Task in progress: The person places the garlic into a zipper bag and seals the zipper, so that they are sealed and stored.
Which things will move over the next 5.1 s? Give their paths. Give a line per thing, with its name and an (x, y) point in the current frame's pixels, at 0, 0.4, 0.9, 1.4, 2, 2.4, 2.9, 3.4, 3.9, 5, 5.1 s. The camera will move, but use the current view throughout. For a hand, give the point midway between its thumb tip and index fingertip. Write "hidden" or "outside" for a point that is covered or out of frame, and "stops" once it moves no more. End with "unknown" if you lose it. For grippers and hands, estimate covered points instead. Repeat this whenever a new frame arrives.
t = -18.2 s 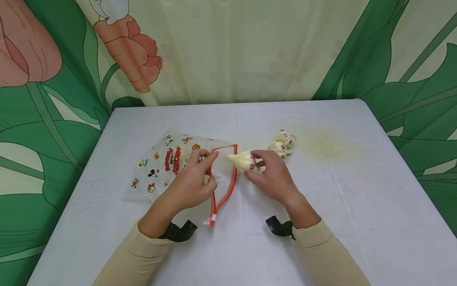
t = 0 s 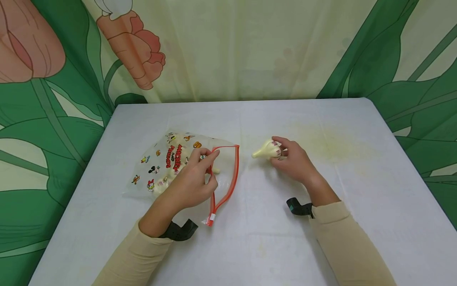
white garlic bulb with purple marks: (270, 149) (256, 163) (241, 172) (229, 178) (221, 180) (220, 181) (216, 181) hidden hidden hidden hidden
right hand: (276, 149) (261, 163) (246, 174) (237, 181) (233, 184) (227, 183) (221, 181) (216, 180) (214, 180) (223, 184) (225, 186)

